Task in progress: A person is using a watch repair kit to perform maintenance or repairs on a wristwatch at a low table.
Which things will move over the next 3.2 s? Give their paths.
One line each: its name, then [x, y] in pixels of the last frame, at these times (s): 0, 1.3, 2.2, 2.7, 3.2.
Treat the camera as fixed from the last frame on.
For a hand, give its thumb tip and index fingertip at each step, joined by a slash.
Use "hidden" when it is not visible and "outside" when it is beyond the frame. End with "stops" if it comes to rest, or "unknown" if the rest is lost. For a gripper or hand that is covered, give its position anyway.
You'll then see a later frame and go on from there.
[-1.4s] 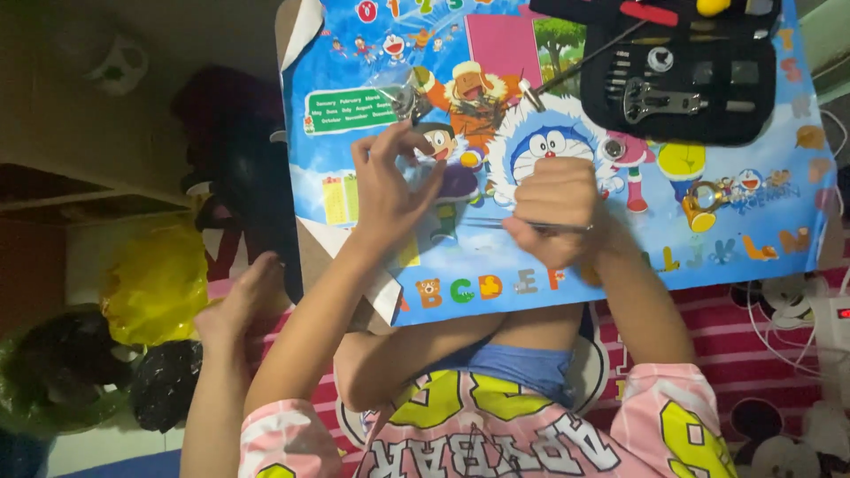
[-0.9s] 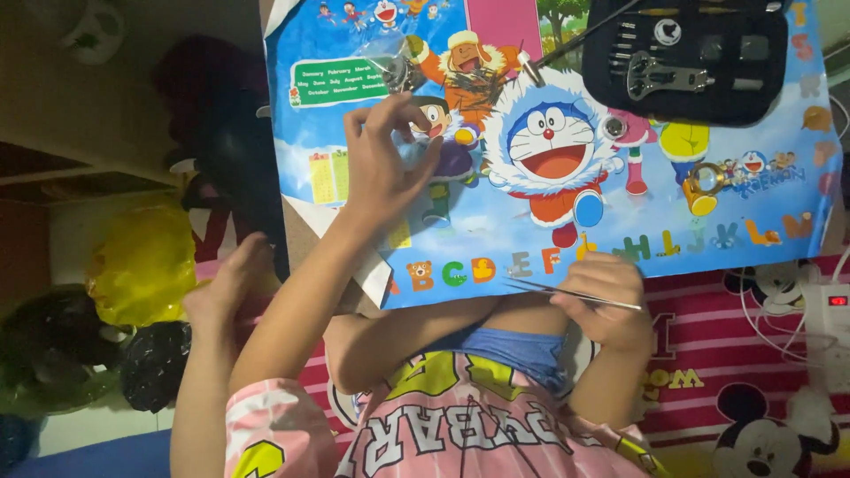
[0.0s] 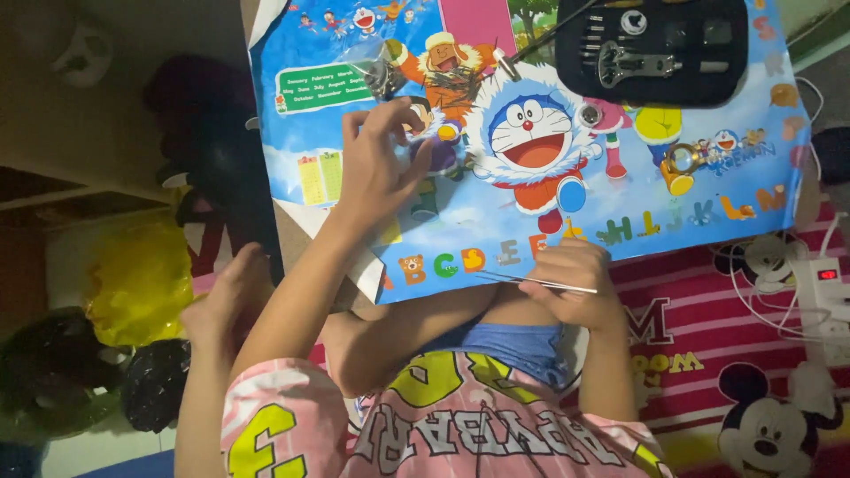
metal tweezers: [538, 281] [572, 275] [461, 130] [439, 138] [511, 81]
small clear plastic bag: [418, 137] [396, 146] [379, 141] [381, 135] [373, 132]
left hand: [431, 138]/[409, 95] [417, 145]/[386, 104] [408, 139]/[368, 92] [402, 139]/[377, 91] [395, 127]/[370, 93]
right hand: [515, 282]/[541, 294] [574, 263]/[571, 300] [436, 122]/[448, 167] [410, 132]/[450, 166] [475, 77]/[485, 122]

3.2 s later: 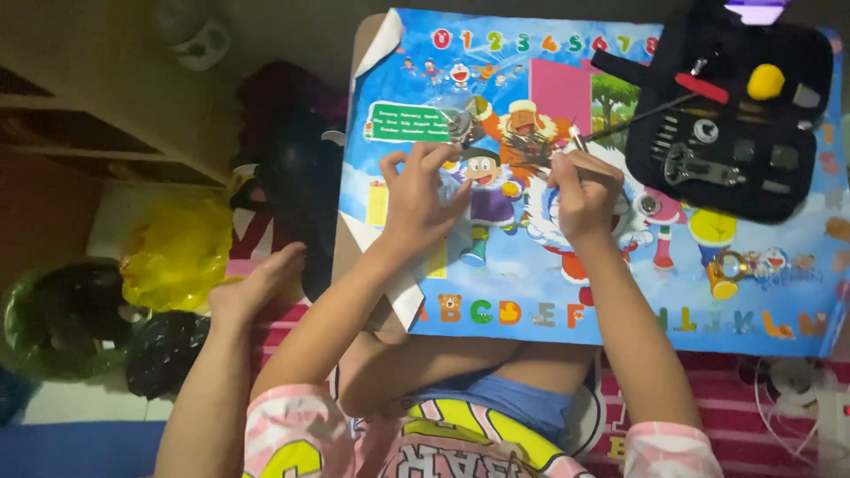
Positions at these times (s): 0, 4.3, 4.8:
small clear plastic bag: [449, 181] [430, 208] [430, 208]
left hand: [468, 179]/[459, 148] [281, 275]/[285, 276] [308, 249]/[325, 277]

